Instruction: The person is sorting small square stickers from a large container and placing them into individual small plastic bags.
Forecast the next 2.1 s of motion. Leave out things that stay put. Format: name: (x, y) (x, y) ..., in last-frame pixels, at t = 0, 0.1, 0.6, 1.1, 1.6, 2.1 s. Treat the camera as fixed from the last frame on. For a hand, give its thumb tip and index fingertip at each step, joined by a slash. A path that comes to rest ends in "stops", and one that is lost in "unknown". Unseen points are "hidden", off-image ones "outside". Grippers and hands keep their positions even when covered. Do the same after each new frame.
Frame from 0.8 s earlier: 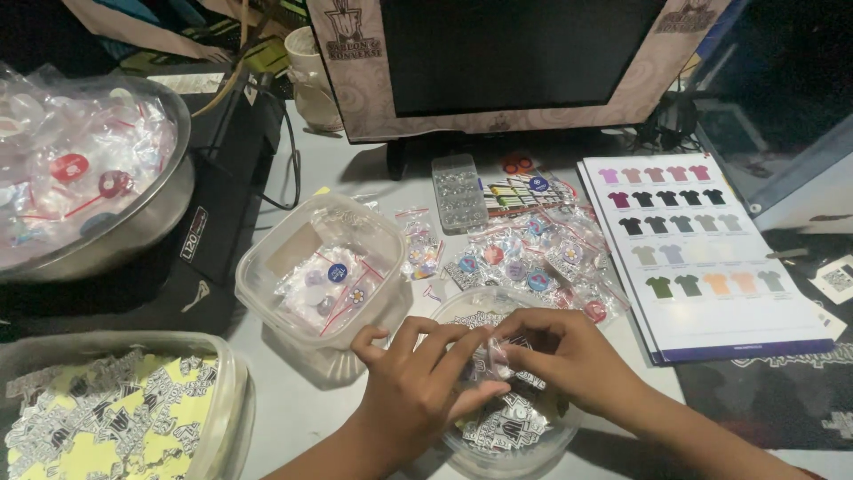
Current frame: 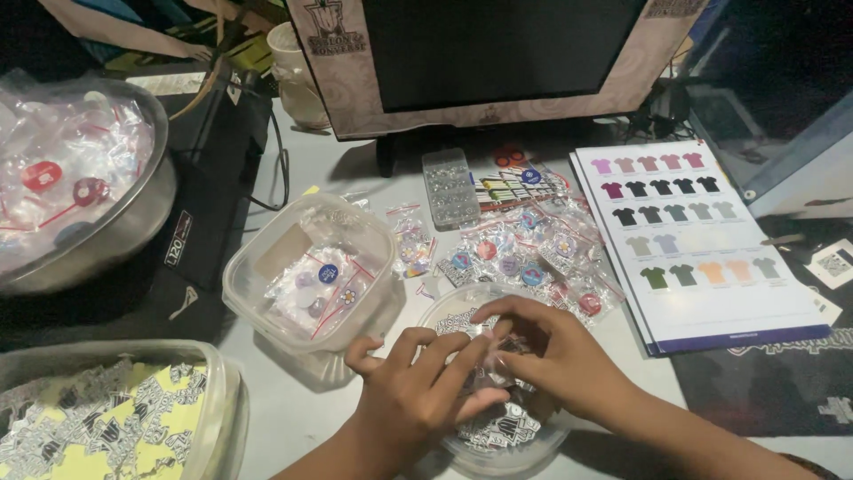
small clear zip bag with a blue pin and sticker: (492, 364) (490, 368) (490, 368) (481, 366) (470, 349) (470, 359)
left hand: (512, 386)/(484, 340) (514, 394)/(482, 338) (469, 354)/(468, 356) (467, 354)/(472, 346) (470, 359)/(465, 326) (477, 374)/(467, 334)
right hand: (489, 358)/(479, 331) (487, 355)/(488, 346) (484, 365)/(491, 353) (485, 371)/(495, 361) (495, 342)/(499, 345) (491, 354)/(495, 358)

